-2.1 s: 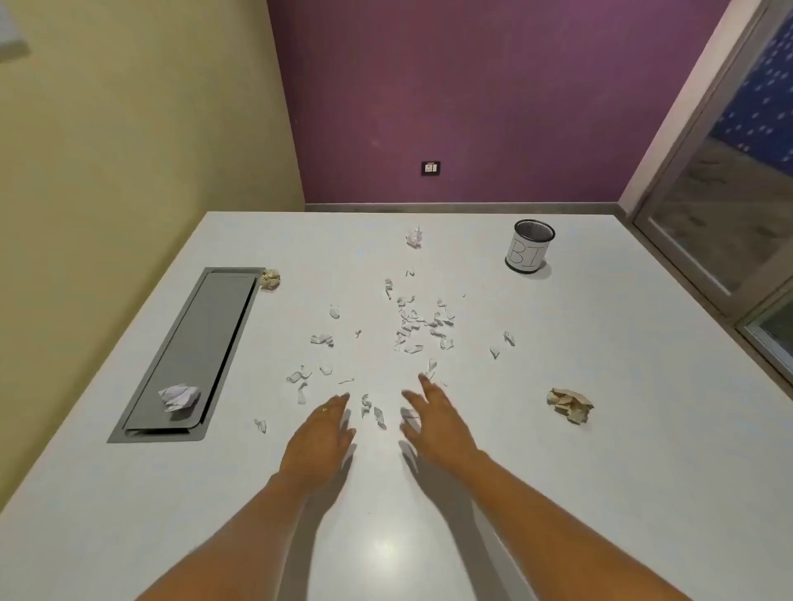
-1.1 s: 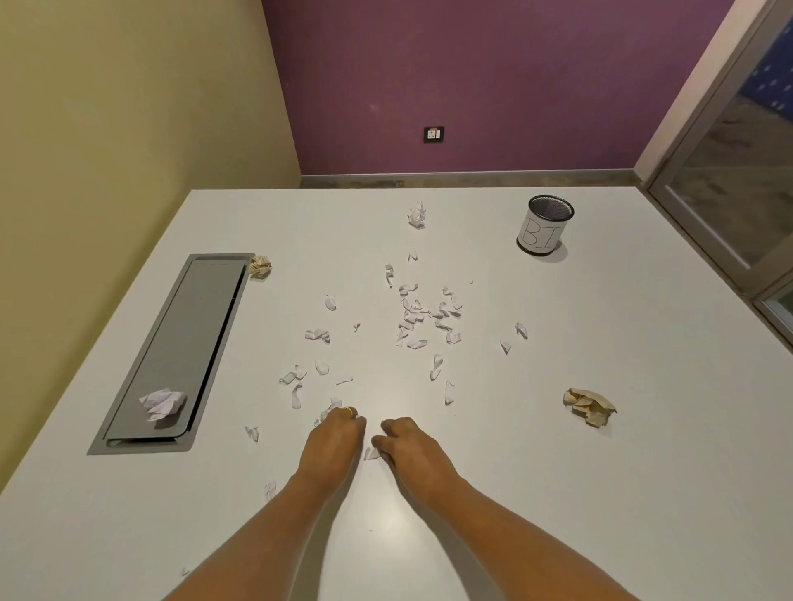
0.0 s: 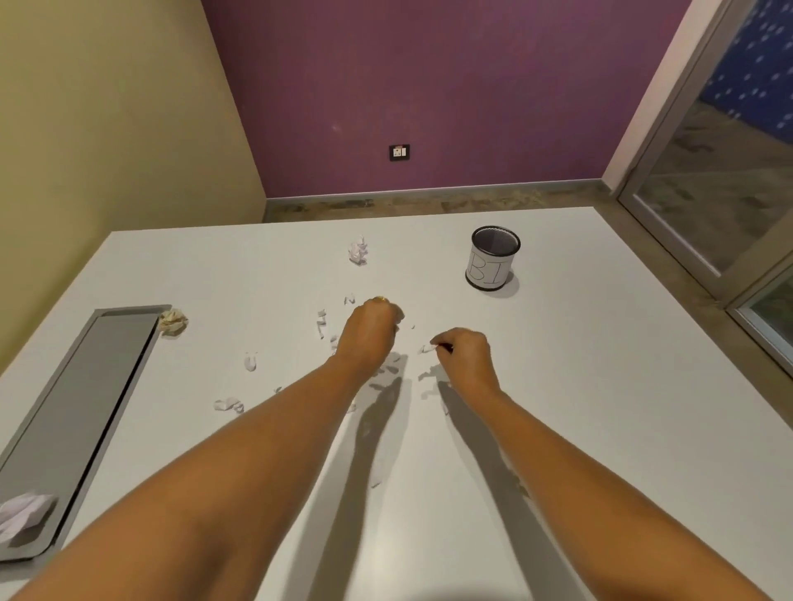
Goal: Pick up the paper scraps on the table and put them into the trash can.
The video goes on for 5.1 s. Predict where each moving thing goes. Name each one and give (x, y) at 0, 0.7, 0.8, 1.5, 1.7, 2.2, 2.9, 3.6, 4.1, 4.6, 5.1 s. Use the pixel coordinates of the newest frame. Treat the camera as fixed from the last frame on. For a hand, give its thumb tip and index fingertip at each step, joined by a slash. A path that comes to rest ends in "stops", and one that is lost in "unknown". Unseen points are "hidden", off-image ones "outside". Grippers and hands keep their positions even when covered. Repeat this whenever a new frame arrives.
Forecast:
white paper scrap: (426, 348) (505, 228) (506, 227) hidden hidden hidden hidden hidden hidden hidden hidden
pair of white paper scraps: (457, 395) (457, 395) (457, 395) (457, 395) (457, 395) hidden hidden (446, 403) (491, 256) hidden hidden
white paper strip: (376, 471) (376, 471) (376, 471) (376, 471) (376, 471) (376, 471) (396, 434) (414, 400) (481, 244) hidden hidden
left hand: (382, 322)/(394, 330) (482, 235)/(482, 230) (484, 235)/(485, 228) (440, 282)/(445, 275) (422, 324)/(428, 318) (343, 404)/(347, 395) (385, 479)/(379, 467) (408, 394)/(415, 395) (476, 247)/(478, 245) (465, 241)/(464, 236) (359, 313)/(359, 305)
right hand: (449, 347)/(434, 342) (511, 235)/(511, 229) (512, 233)/(512, 228) (501, 293)/(492, 286) (481, 346)/(472, 340) (440, 419)/(437, 399) (454, 459)/(441, 460) (458, 401)/(445, 410) (502, 257)/(492, 251) (507, 240)/(507, 228) (456, 306)/(447, 303)

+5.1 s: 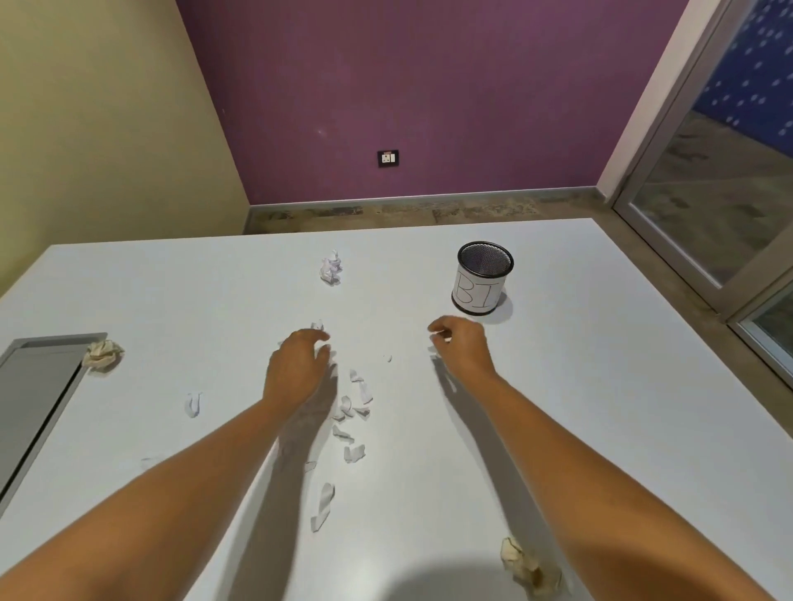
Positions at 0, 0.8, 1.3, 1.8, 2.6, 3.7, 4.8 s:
small zigzag paper scrap: (317, 326) (317, 326) (361, 309) (409, 291) hidden hidden hidden
left hand: (324, 345)/(326, 335) (237, 391)/(235, 376) (242, 393)/(236, 377) stops
right hand: (440, 336)/(429, 332) (330, 344)/(336, 315) (350, 350)/(334, 358) (416, 291)/(403, 292) (462, 264)/(454, 257) (313, 365)/(292, 369) (473, 256)/(466, 257)

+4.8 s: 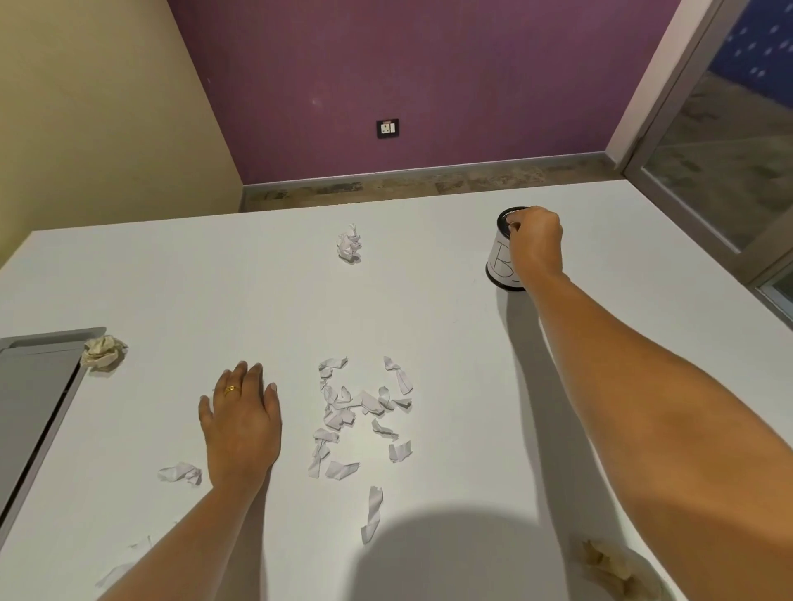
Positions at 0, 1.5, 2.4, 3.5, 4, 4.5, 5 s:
curled white paper scrap: (332, 366) (344, 357) (410, 306) hidden hidden hidden hidden
left hand: (265, 391)/(254, 374) (265, 391)/(254, 374) (265, 391)/(254, 373) (265, 393)/(254, 375) (265, 393)/(254, 376) (267, 394)/(268, 384) (378, 447)/(381, 407)
right hand: (519, 223)/(507, 225) (355, 355)/(349, 350) (428, 309)/(418, 312) (533, 224)/(527, 222) (472, 388)/(482, 359) stops

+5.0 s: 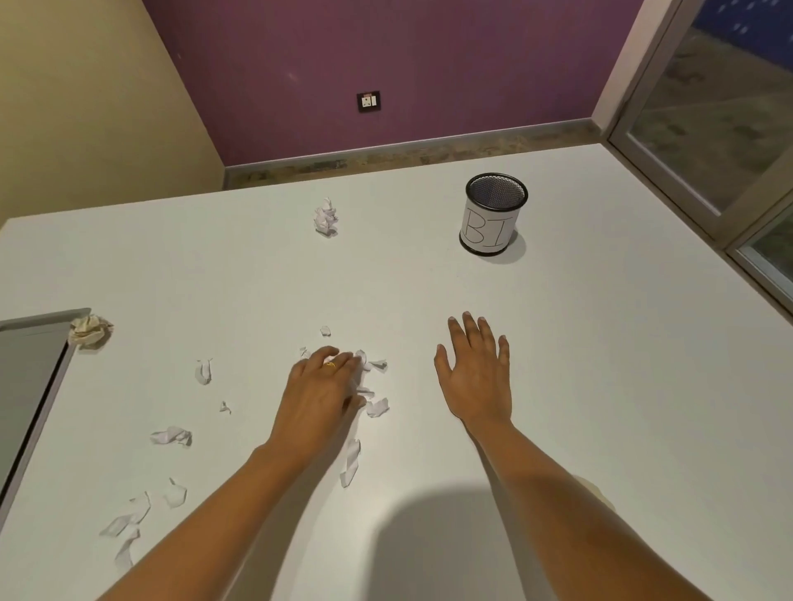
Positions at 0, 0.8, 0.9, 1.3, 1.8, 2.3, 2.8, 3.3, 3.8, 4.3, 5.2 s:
pinch of white paper scraps: (358, 368) (373, 371) (376, 358) (473, 239) (498, 193) hidden hidden hidden hidden hidden hidden
small bunch of white paper scraps: (373, 363) (373, 363) (373, 363) (373, 363) (373, 363) (373, 363) (373, 363) (389, 394) (417, 347) (496, 202) hidden
left hand: (356, 404)/(358, 368) (358, 369)/(361, 377) (363, 353)/(368, 361) (463, 228)/(471, 226) (495, 186)/(488, 175) (445, 281)/(448, 275) (392, 399)/(401, 367) (379, 393)/(397, 379) (409, 335)/(422, 330) (479, 200)/(489, 200) (435, 241)/(441, 224)

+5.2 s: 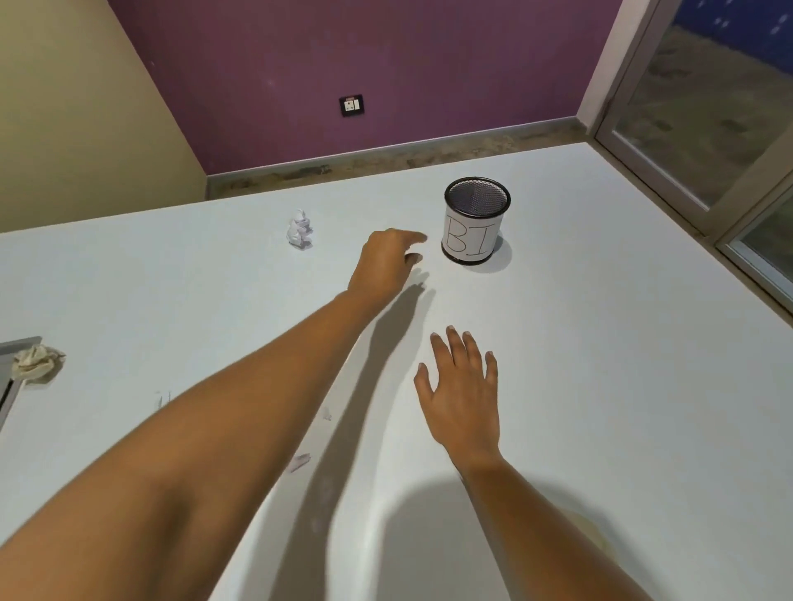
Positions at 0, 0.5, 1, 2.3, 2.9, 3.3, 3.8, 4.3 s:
bunch of white paper scraps: (289, 391) (289, 391) (287, 388) (446, 210) hidden hidden hidden hidden
left hand: (413, 252)/(419, 234) (262, 348)/(277, 326) (268, 391)/(299, 361) (443, 203)/(450, 198) (443, 189)/(459, 193) (336, 302)/(340, 292) (314, 334)/(299, 307) (317, 333)/(300, 305)
right hand: (426, 366)/(438, 335) (426, 367)/(438, 335) (426, 367)/(439, 334) (425, 368)/(439, 338) (425, 366)/(437, 335) (426, 370)/(441, 341) (425, 367)/(436, 338) (367, 348)/(354, 338)

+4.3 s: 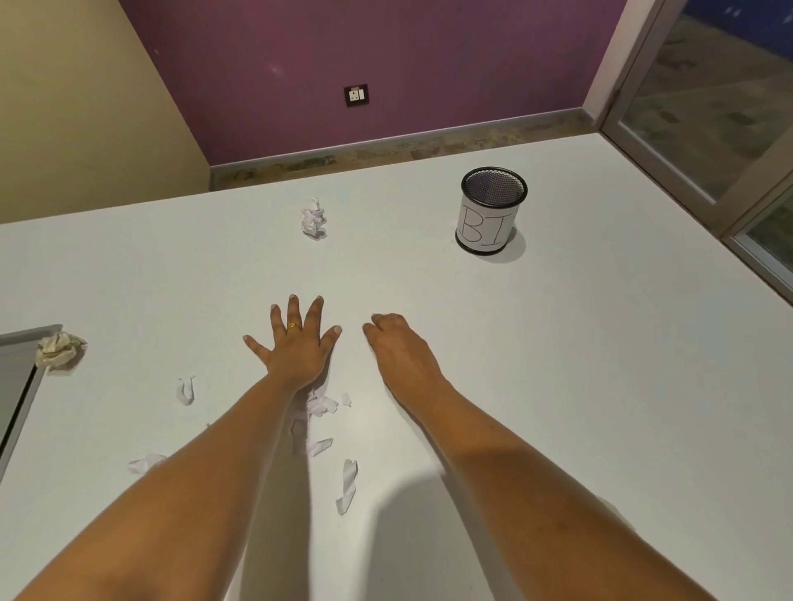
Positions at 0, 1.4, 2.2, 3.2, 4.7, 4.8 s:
small white paper scraps: (330, 403) (330, 403) (302, 412) (386, 384) hidden hidden
left hand: (334, 322)/(316, 295) (330, 323)/(317, 296) (276, 429)/(266, 402) (269, 443)/(269, 418) (272, 442)/(273, 425) (272, 443)/(273, 425)
right hand: (385, 336)/(372, 328) (505, 182)/(493, 177) (326, 415)/(300, 391) (399, 384)/(382, 382) (497, 191)/(486, 178) (492, 195)/(477, 183)

